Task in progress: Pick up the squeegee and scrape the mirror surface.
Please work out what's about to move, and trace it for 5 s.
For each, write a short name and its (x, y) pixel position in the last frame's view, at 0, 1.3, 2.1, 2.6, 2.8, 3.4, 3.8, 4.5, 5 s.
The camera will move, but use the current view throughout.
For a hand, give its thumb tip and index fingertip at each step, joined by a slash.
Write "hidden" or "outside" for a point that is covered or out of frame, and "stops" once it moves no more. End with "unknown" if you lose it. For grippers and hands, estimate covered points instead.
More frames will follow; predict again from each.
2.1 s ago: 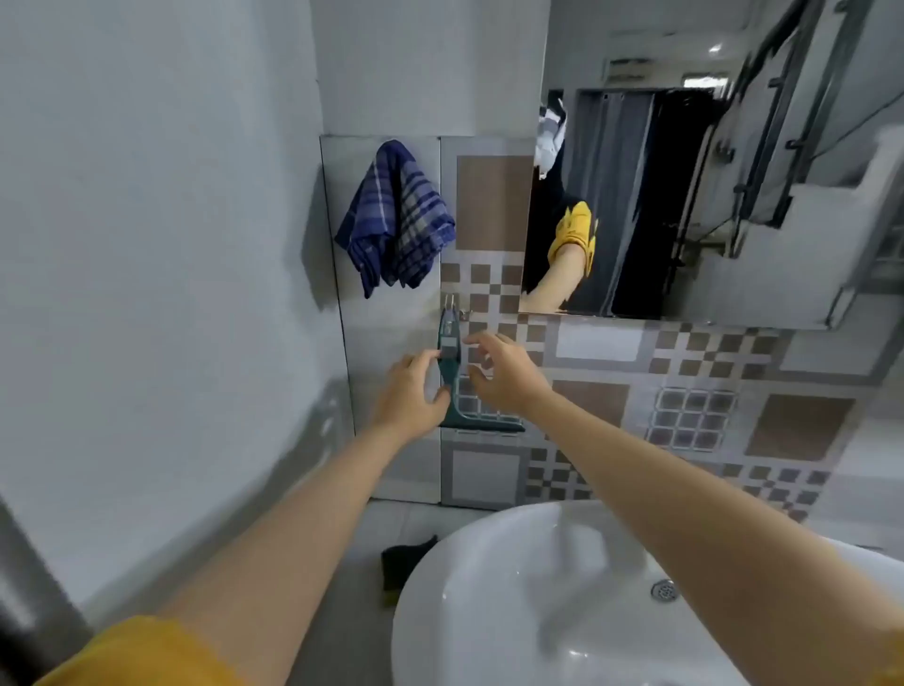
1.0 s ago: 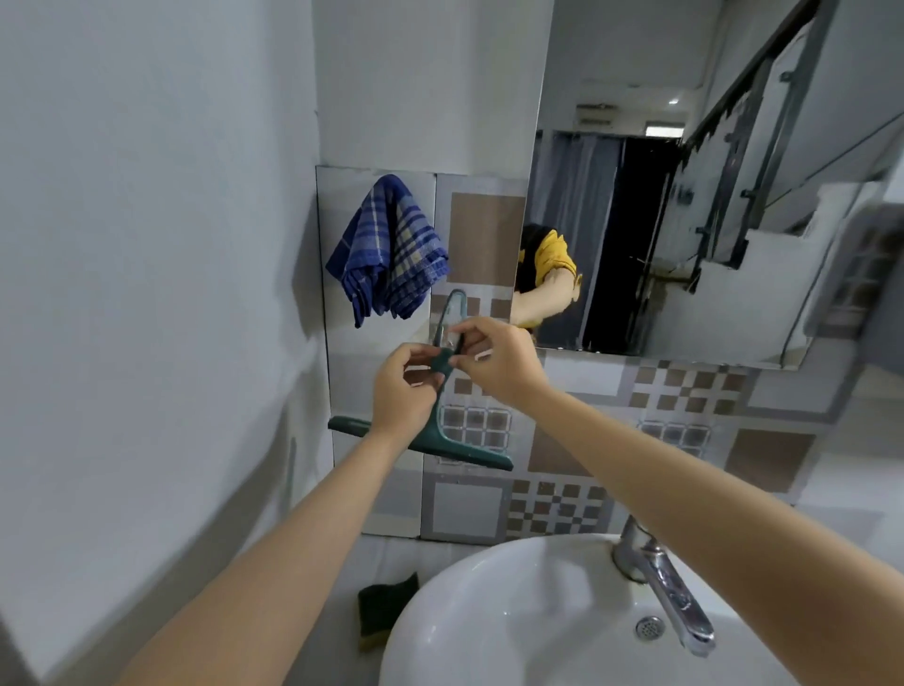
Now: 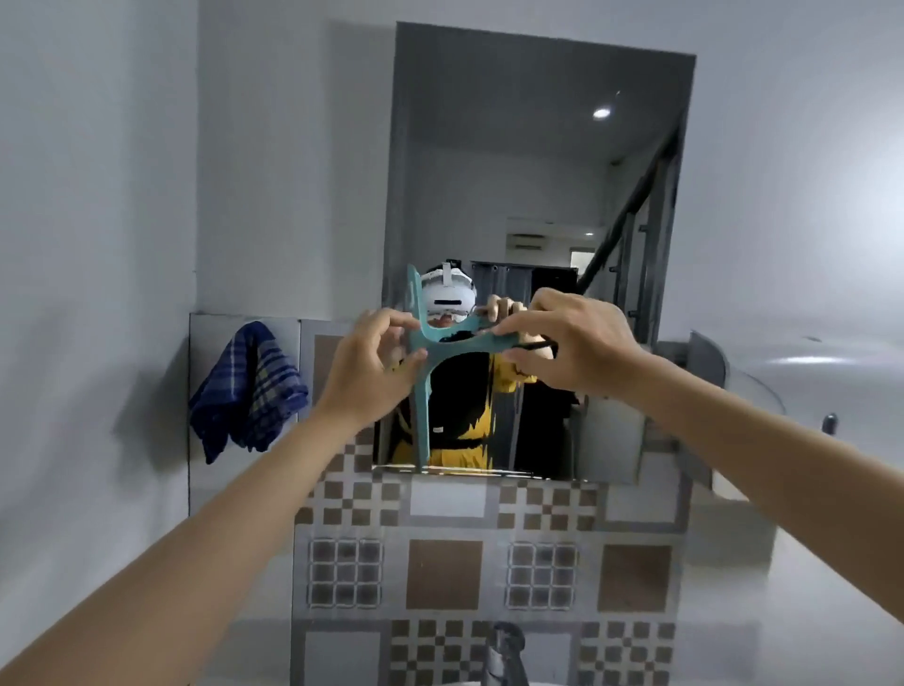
teal squeegee: (452, 348) (432, 98) (569, 102) (627, 115) (633, 117) (680, 127) (657, 155) (543, 193) (430, 199)
left hand: (427, 352)/(418, 325) (388, 304)/(388, 235) (384, 305)/(388, 236) (383, 307)/(386, 237) (383, 307)/(386, 237) (381, 310)/(385, 239) (381, 309)/(386, 239) (381, 301)/(384, 235) (387, 301)/(380, 237)
right hand: (506, 355)/(498, 328) (468, 94)/(459, 77) (611, 109)/(600, 89) (671, 124)/(660, 111) (678, 124)/(670, 111) (724, 147)/(722, 139) (667, 187)/(673, 182) (527, 202)/(539, 210) (413, 211)/(430, 217)

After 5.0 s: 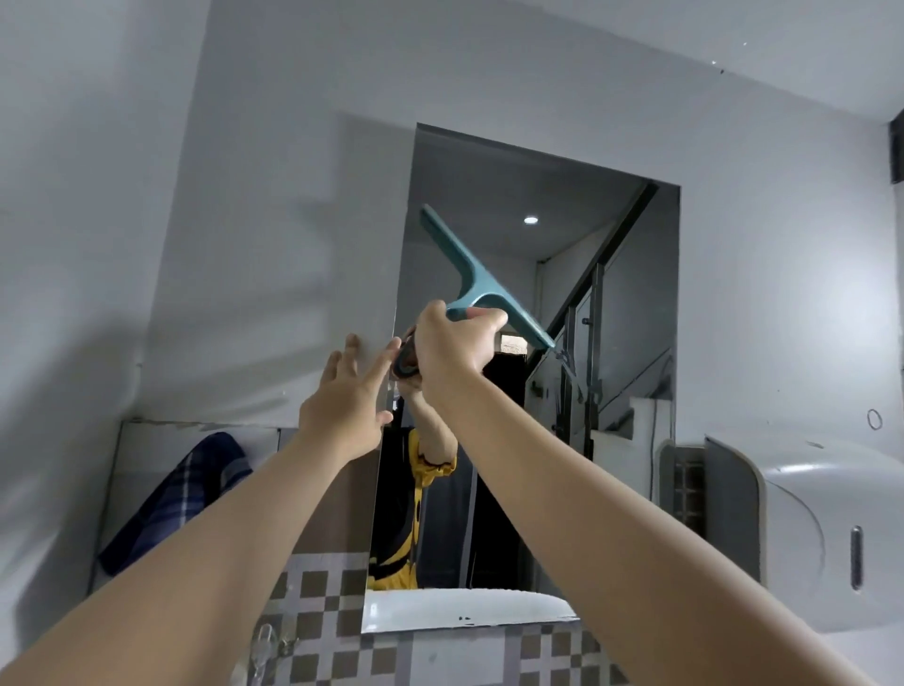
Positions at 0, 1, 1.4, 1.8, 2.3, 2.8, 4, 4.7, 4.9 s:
teal squeegee: (470, 297) (534, 343) (636, 355) (644, 368) (640, 391) (597, 409) (481, 411) (558, 415) (607, 427)
left hand: (391, 405)/(390, 332) (399, 484)/(387, 385) (398, 485)/(388, 382) (397, 486)/(386, 383) (397, 485)/(385, 383) (396, 487)/(385, 389) (384, 530)/(380, 445) stops
right hand: (443, 308)/(461, 315) (564, 381)/(565, 354) (665, 395)/(669, 378) (671, 410)/(676, 395) (644, 431)/(655, 423) (575, 413)/(592, 422) (477, 467)/(491, 449) (591, 467)/(591, 437) (640, 476)/(640, 449)

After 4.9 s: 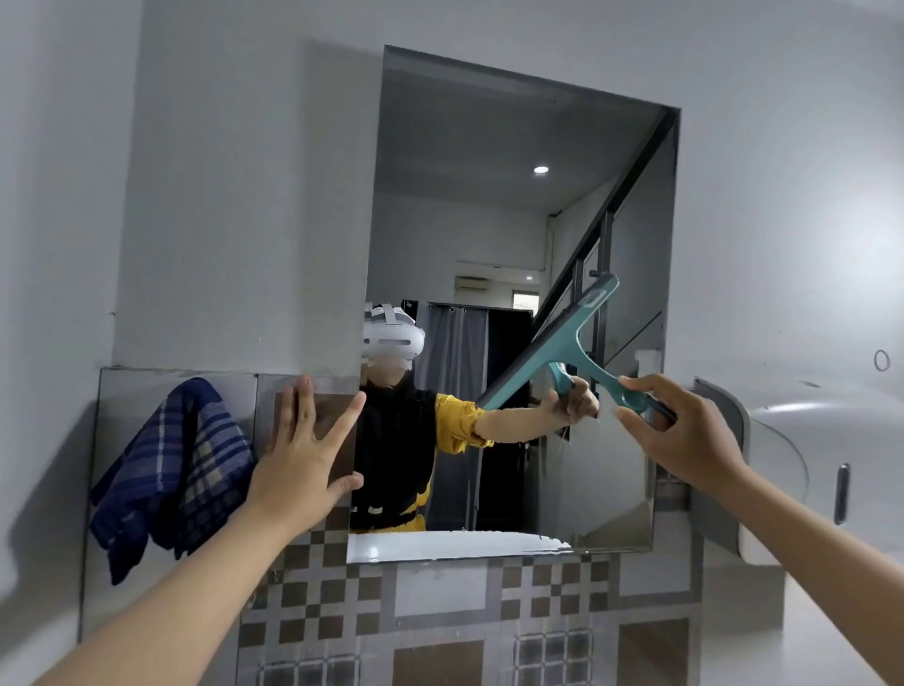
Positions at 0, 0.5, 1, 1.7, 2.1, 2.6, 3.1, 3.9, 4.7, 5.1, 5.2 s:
teal squeegee: (588, 368) (613, 378) (648, 407) (625, 433) (533, 432) (426, 423) (435, 444) (512, 448) (618, 476) (646, 510) (644, 518)
left hand: (365, 472)/(356, 389) (364, 474)/(355, 390) (363, 476)/(355, 389) (363, 475)/(355, 389) (336, 473)/(324, 387) (340, 524)/(354, 437) (355, 524)/(350, 440) (358, 544)/(351, 447) stops
right hand: (619, 415)/(620, 388) (645, 427)/(648, 400) (675, 462)/(681, 438) (619, 459)/(632, 459) (515, 440)/(530, 448) (389, 433)/(413, 439) (413, 499)/(431, 494) (533, 505)/(541, 476) (645, 532)/(653, 502) (658, 570)/(666, 551) (651, 573)/(663, 561)

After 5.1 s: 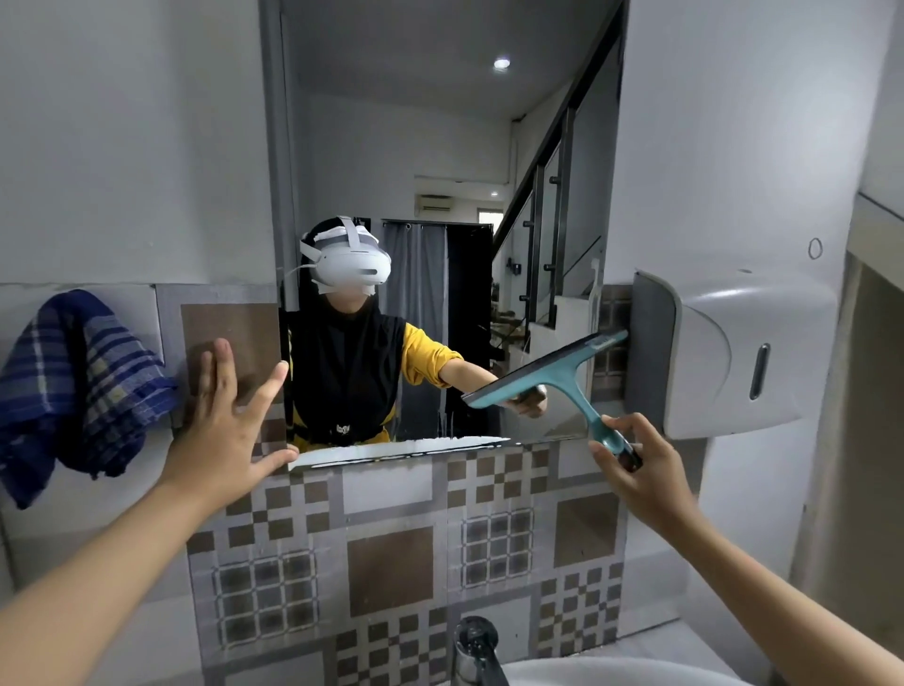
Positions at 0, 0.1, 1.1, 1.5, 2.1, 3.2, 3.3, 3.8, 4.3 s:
teal squeegee: (579, 399) (577, 406) (535, 452) (505, 456) (420, 468) (344, 506) (349, 508) (356, 513) (364, 554)
left hand: (295, 456)/(278, 363) (295, 455)/(278, 362) (293, 454)/(278, 362) (293, 453)/(277, 362) (291, 453)/(275, 361) (243, 470)/(247, 380) (241, 470)/(246, 380) (241, 469)/(247, 383) (254, 472)/(250, 381)
right hand: (588, 451)/(596, 433) (582, 454)/(592, 442) (526, 480)/(535, 480) (496, 469)/(506, 473) (408, 476)/(420, 482) (336, 564)/(348, 562) (341, 568)/(355, 561) (347, 574)/(362, 567) (367, 614)/(382, 600)

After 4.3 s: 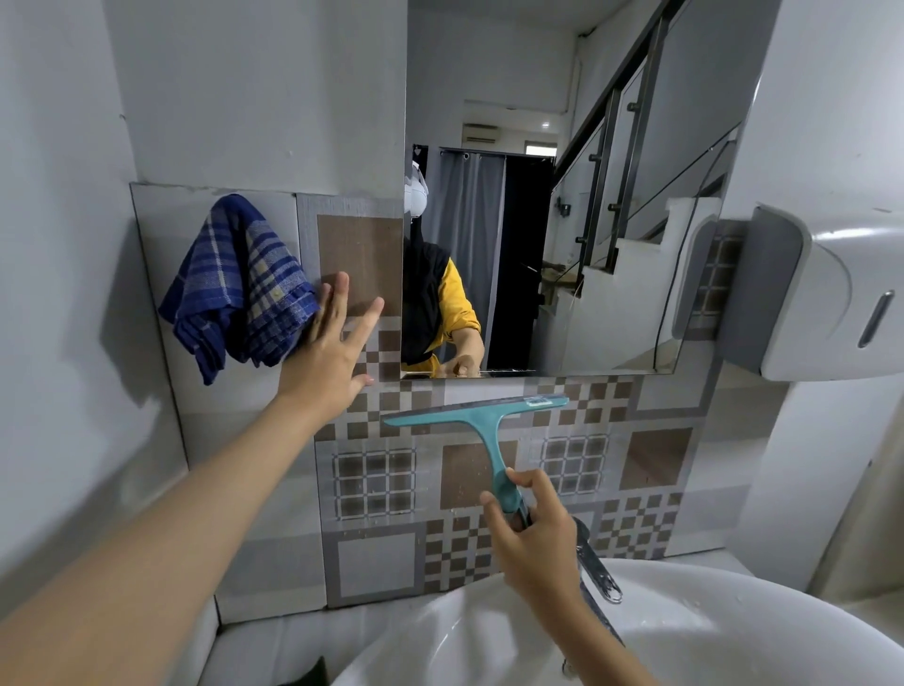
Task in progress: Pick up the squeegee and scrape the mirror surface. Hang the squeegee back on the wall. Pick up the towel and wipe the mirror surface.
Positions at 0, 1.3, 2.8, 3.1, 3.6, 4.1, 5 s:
teal squeegee: (493, 447) (332, 497) (337, 488) stops
blue plaid towel: (236, 286) (236, 286) (236, 286) (254, 292) (239, 263) (364, 315) (574, 333)
left hand: (373, 376)/(375, 293) (334, 496)/(337, 466) (209, 303)/(191, 283) (235, 255)/(223, 215) (181, 212)/(199, 165) (309, 241)/(246, 244) (564, 328)/(529, 248)
right hand: (484, 499)/(499, 488) (373, 401)/(382, 368) (296, 265)/(296, 251) (249, 217)/(243, 196) (241, 169)/(236, 140) (384, 217)/(370, 177) (634, 231)/(635, 183)

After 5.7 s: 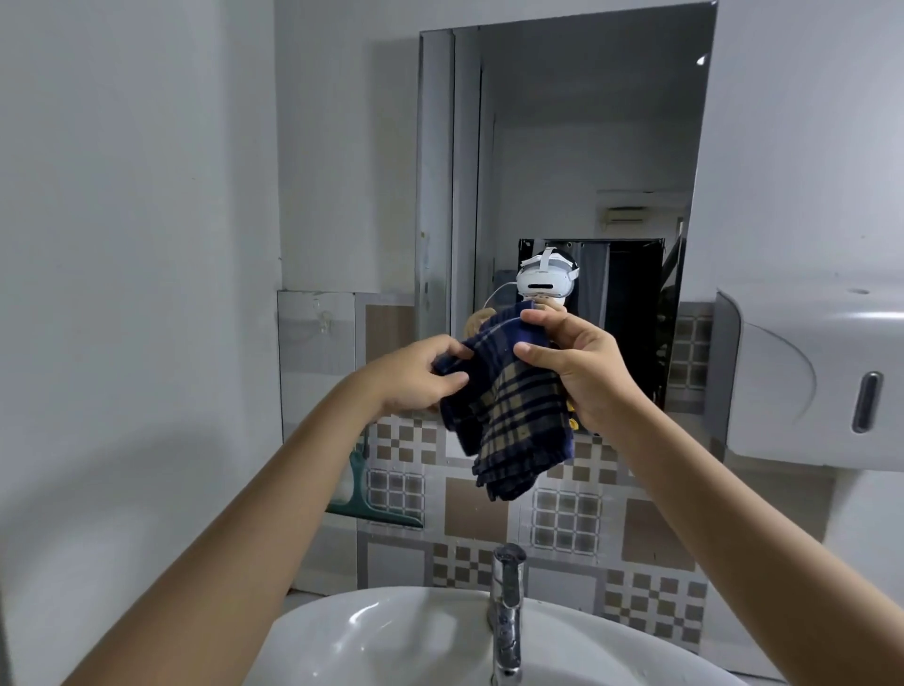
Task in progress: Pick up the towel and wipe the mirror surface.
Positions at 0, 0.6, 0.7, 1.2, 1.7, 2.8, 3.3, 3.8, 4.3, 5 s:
blue plaid towel: (511, 400) (512, 388) (501, 388) (486, 345) (545, 351) (656, 71) (645, 64) (511, 59) (465, 94) (638, 70)
left hand: (469, 372)/(477, 359) (479, 368)/(489, 346) (473, 362)/(479, 337) (466, 323)/(466, 282) (527, 313)/(533, 279) (480, 234)/(451, 183) (467, 286)/(439, 188) (464, 287)/(438, 190) (463, 287)/(436, 198) (450, 288)/(428, 210)
right hand: (513, 349)/(519, 317) (519, 338)/(522, 309) (520, 340)/(523, 312) (511, 339)/(536, 298) (567, 341)/(610, 304) (654, 71)/outside (604, 67)/(621, 23) (468, 62)/(479, 20) (440, 119)/(430, 87) (604, 69)/(626, 25)

